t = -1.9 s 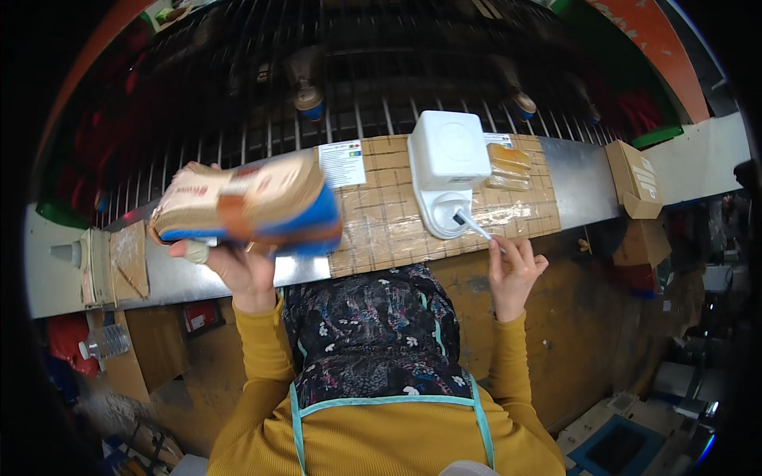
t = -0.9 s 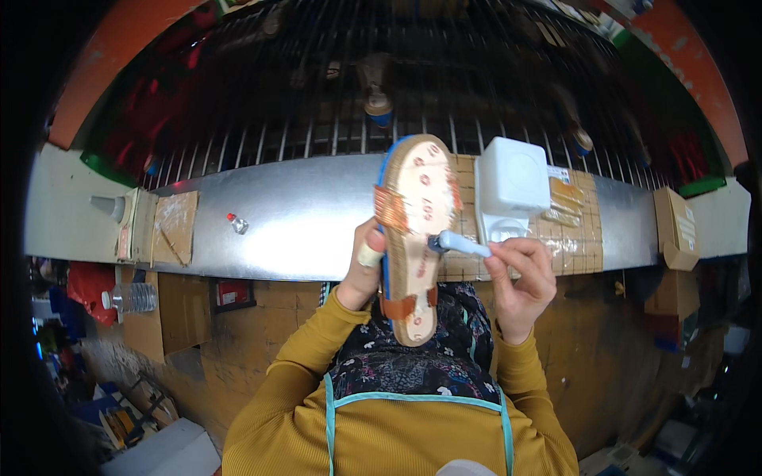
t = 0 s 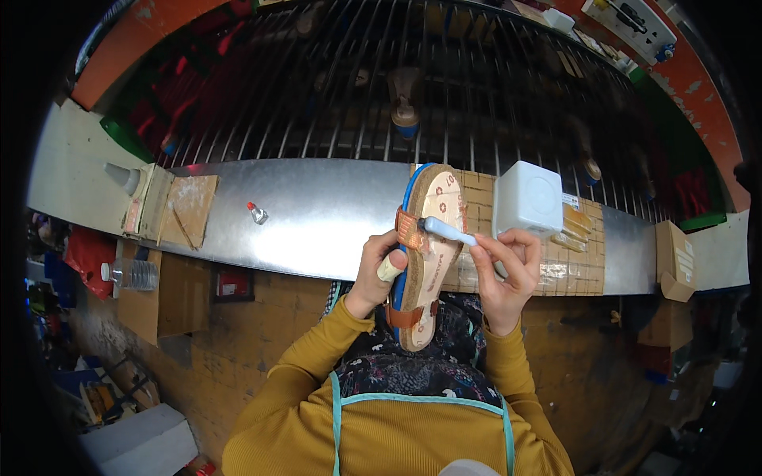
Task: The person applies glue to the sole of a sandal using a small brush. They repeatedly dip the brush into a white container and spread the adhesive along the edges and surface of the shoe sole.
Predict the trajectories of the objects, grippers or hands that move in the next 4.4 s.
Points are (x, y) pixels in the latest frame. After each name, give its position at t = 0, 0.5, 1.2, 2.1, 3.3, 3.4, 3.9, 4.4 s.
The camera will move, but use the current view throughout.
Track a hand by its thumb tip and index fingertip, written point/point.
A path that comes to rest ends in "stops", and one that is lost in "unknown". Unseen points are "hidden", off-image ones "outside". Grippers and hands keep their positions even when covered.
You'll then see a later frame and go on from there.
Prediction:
cork sandal with brown straps on blue last: (424, 256) (427, 254) (419, 255) (425, 250) (426, 236) stops
small white toothbrush with black bristles: (462, 238) (476, 220) (455, 235) (461, 254) (467, 256) (466, 259) stops
left hand: (401, 259)/(421, 244) (394, 217)/(429, 213) (401, 234)/(418, 230) (393, 202)/(428, 213) (401, 183)/(436, 191) (399, 184)/(435, 191) (395, 184)/(432, 191) (396, 179)/(434, 183)
right hand: (475, 247)/(481, 235) (484, 236)/(488, 225) (465, 251)/(475, 238) (471, 262)/(477, 251) (476, 264)/(486, 252) (475, 268)/(484, 255) (467, 274)/(474, 260) (473, 270)/(483, 257)

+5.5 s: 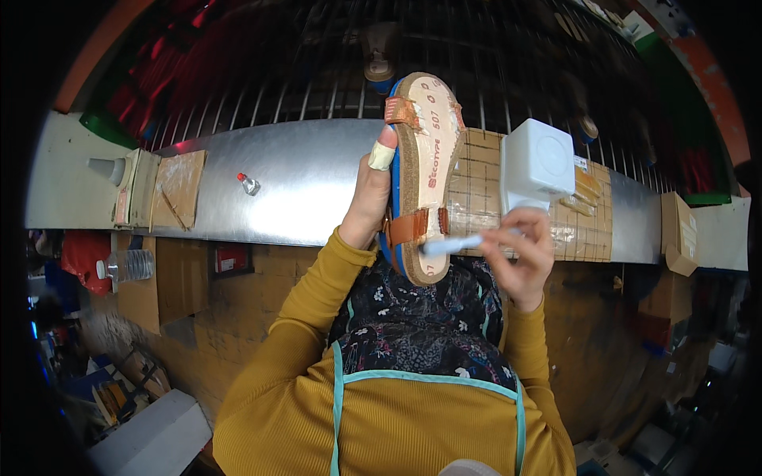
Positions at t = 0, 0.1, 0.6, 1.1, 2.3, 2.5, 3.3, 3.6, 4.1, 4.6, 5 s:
cork sandal with brown straps on blue last: (423, 178) (417, 173) (353, 143) (355, 139) (388, 144) (388, 147) (403, 157) (409, 152) (386, 169) (283, 94) (259, 64)
small white toothbrush with black bristles: (469, 242) (480, 191) (434, 221) (436, 223) (449, 224) (443, 241) (457, 238) (449, 220) (443, 164) (481, 201) (477, 198)
left hand: (379, 130)/(422, 132) (367, 129)/(415, 129) (311, 141)/(335, 114) (300, 122)/(341, 107) (329, 99)/(400, 95) (327, 102)/(401, 99) (341, 111)/(416, 107) (360, 112)/(404, 101) (338, 135)/(383, 126) (253, 95)/(295, 88) (227, 79)/(249, 74)
right hand: (477, 243)/(485, 229) (487, 206)/(498, 192) (444, 232)/(450, 219) (442, 232)/(448, 215) (454, 232)/(465, 215) (451, 249)/(455, 235) (460, 242)/(468, 226) (459, 230)/(465, 213) (453, 176)/(459, 163) (481, 206)/(474, 203) (474, 205)/(465, 203)

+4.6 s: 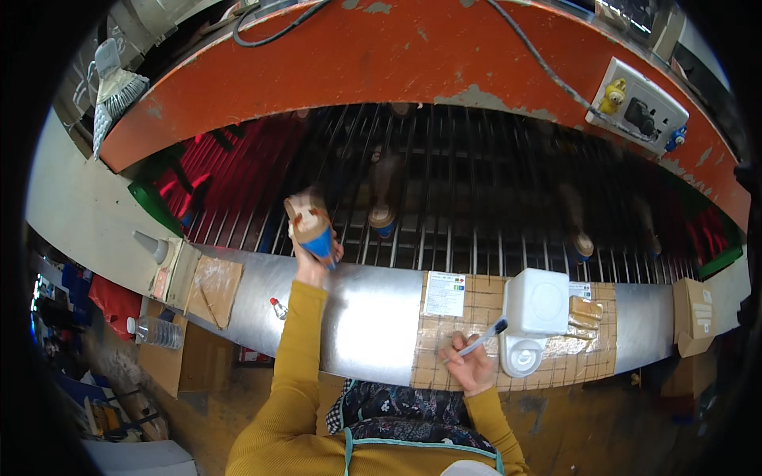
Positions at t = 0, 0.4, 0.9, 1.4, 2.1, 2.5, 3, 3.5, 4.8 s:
cork sandal with brown straps on blue last: (312, 226) (293, 184) (281, 202) (275, 211) stops
cork sandal with brown straps on blue last: (383, 198) (383, 198) (383, 198) (383, 198) (378, 195) (396, 209) (406, 328) (402, 354) (408, 350)
small white toothbrush with black bristles: (479, 342) (475, 338) (480, 344) (501, 321) (383, 189) (437, 192) (478, 324) (455, 281) (472, 280)
left hand: (286, 222)/(323, 221) (264, 194)/(284, 192) (260, 227)/(271, 217) (321, 375)/(346, 370) (271, 371)/(280, 379) (308, 292)/(335, 271) (359, 329)/(408, 307) (374, 325)/(418, 309) (377, 329)/(389, 303)
right hand: (478, 345)/(471, 344) (472, 344)/(464, 343) (481, 345)/(474, 342) (490, 334)/(476, 341) (363, 216)/(394, 209) (413, 203)/(420, 204) (446, 359)/(458, 344) (416, 314)/(436, 308) (432, 296)/(450, 299)

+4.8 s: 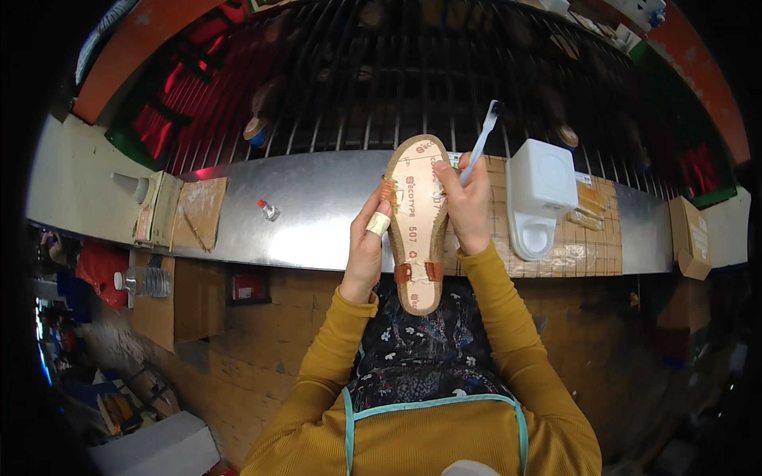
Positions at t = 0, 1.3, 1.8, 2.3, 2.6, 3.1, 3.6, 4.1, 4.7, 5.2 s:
cork sandal with brown straps on blue last: (417, 224) (414, 268) (381, 291) (319, 215) (326, 182) (358, 199) (440, 215) (435, 237) (430, 239) (433, 244)
small white toothbrush with black bristles: (479, 145) (451, 158) (560, 252) (551, 253) (548, 250) (547, 259) (505, 200) (492, 166) (488, 179) (493, 194)
left hand: (381, 200)/(390, 178) (349, 271)/(404, 230) (359, 299)/(402, 281) (279, 293)/(248, 167) (338, 275)/(249, 158) (398, 236)/(337, 172) (416, 199)/(404, 155) (438, 233)/(429, 222) (436, 228)/(430, 212) (443, 235)/(435, 215)
right hand: (438, 163)/(457, 168) (416, 220)/(433, 208) (563, 262)/(561, 255) (551, 257)/(554, 252) (552, 255)/(555, 249) (555, 262)/(547, 266) (508, 211)/(515, 192) (493, 180)/(503, 162) (493, 190)/(495, 172) (498, 200)/(500, 184)

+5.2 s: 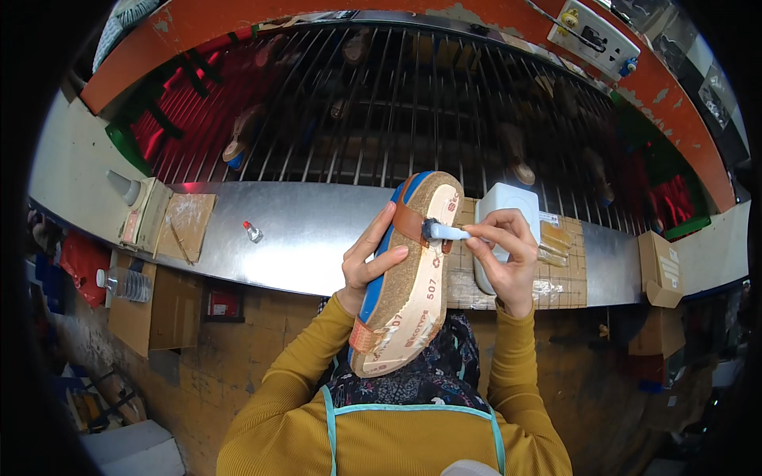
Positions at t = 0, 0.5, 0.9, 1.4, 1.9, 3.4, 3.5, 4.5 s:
cork sandal with brown straps on blue last: (405, 276) (408, 269) (396, 261) (394, 264) (391, 258) (399, 239) (397, 241) (385, 237)
small white toothbrush with black bristles: (461, 234) (482, 207) (448, 274) (443, 247) (438, 261) (451, 247) (450, 254) (436, 263)
left hand: (414, 269)/(407, 251) (411, 262)/(404, 233) (399, 255)/(390, 242) (395, 255)/(391, 246) (393, 245)/(388, 233) (408, 230)/(398, 203) (408, 234)/(398, 206) (400, 235)/(387, 205)
right hand: (466, 240)/(468, 226) (481, 225)/(488, 210) (452, 278)/(454, 265) (447, 260)/(453, 243) (442, 270)/(446, 254) (457, 261)/(460, 248) (453, 267)/(456, 254) (439, 273)/(445, 260)

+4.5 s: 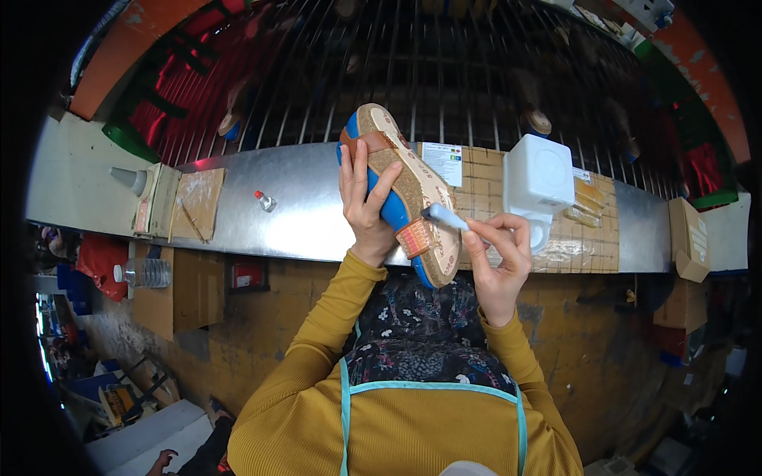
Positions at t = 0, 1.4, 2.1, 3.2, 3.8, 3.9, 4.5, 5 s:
cork sandal with brown straps on blue last: (402, 196) (399, 182) (416, 183) (416, 208) (411, 198) (410, 192) (378, 186) (355, 231)
small white toothbrush with black bristles: (460, 224) (468, 268) (492, 252) (473, 265) (467, 269) (449, 284) (495, 259) (545, 246)
left hand: (419, 193)/(401, 161) (413, 175)/(379, 143) (431, 173)/(394, 132) (462, 221)/(423, 149) (445, 210)/(405, 142) (442, 209)/(396, 142) (374, 188)/(348, 138) (289, 217)/(359, 172)
right hand: (464, 234)/(470, 220) (468, 271)/(481, 257) (484, 263)/(499, 250) (469, 270)/(483, 257) (470, 274)/(473, 265) (458, 286)/(457, 278) (500, 267)/(505, 259) (548, 251)/(550, 248)

